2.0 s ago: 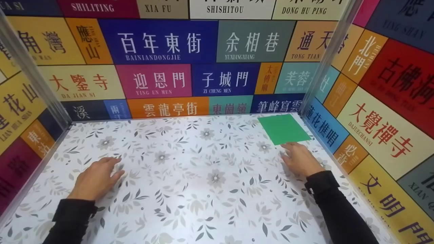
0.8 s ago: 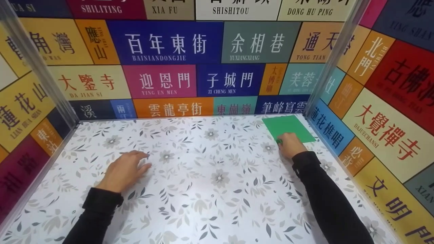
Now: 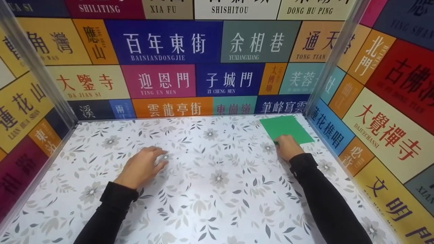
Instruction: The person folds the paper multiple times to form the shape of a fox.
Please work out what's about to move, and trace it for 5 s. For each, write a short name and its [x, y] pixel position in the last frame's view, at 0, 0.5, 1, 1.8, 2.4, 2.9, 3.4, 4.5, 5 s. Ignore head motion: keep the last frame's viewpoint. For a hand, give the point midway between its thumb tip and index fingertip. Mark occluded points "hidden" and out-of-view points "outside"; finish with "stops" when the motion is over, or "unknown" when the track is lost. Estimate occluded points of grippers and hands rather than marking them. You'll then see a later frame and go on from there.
green sheet of paper: [287, 130] [275, 132] [263, 135] [239, 143] [226, 149] [218, 156] [212, 161] [210, 164] [208, 165]
left hand: [172, 154] [181, 155] [189, 155] [202, 157] [211, 157] [211, 158] [209, 160] [207, 163] [205, 164]
right hand: [280, 144] [272, 145] [263, 148] [245, 160] [234, 169] [226, 176] [220, 182] [217, 185] [222, 173]

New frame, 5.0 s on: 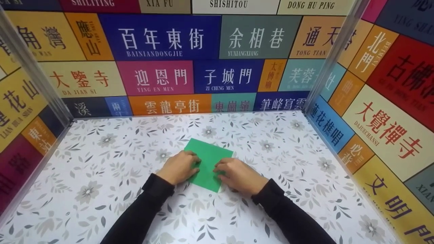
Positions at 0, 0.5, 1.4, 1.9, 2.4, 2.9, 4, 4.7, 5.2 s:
green sheet of paper: [206, 164] [202, 167] [200, 169] stops
left hand: [203, 163] [199, 166] [198, 167] [198, 164] [193, 155] [192, 143] stops

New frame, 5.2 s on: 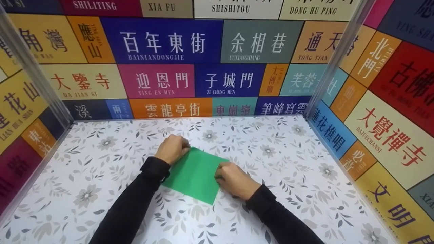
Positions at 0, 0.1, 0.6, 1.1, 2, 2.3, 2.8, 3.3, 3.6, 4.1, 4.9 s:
left hand: [194, 145] [194, 145] [195, 144] [194, 144] [200, 161] [202, 166] [203, 173] [203, 180] [206, 182] [206, 185] [208, 192]

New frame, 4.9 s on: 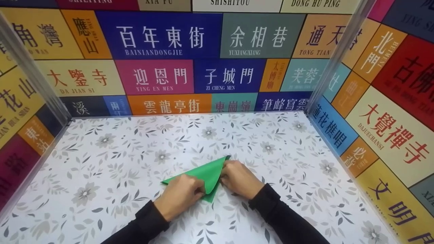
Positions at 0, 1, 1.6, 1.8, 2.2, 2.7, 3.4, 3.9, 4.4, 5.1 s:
right hand: [226, 176] [226, 175] [219, 181] [219, 184] [219, 185] [219, 182] [217, 185] stops

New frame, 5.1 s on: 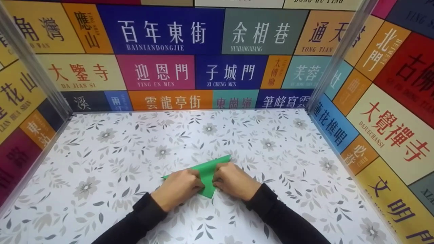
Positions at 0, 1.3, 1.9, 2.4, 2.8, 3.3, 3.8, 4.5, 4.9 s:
right hand: [219, 182] [220, 178] [217, 162] [212, 156] [207, 157] [206, 159] [206, 160] [206, 158] [210, 158]

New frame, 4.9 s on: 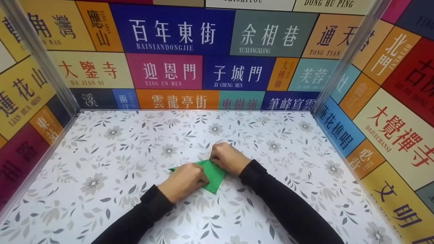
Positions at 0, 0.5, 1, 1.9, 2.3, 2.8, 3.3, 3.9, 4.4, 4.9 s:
left hand: [210, 181] [212, 180] [212, 180] [213, 180] [213, 180] [213, 180] [213, 180] [213, 180] [212, 181] [212, 170]
right hand: [216, 158] [222, 157] [225, 157] [233, 154] [237, 153] [244, 152] [235, 151] [225, 167] stops

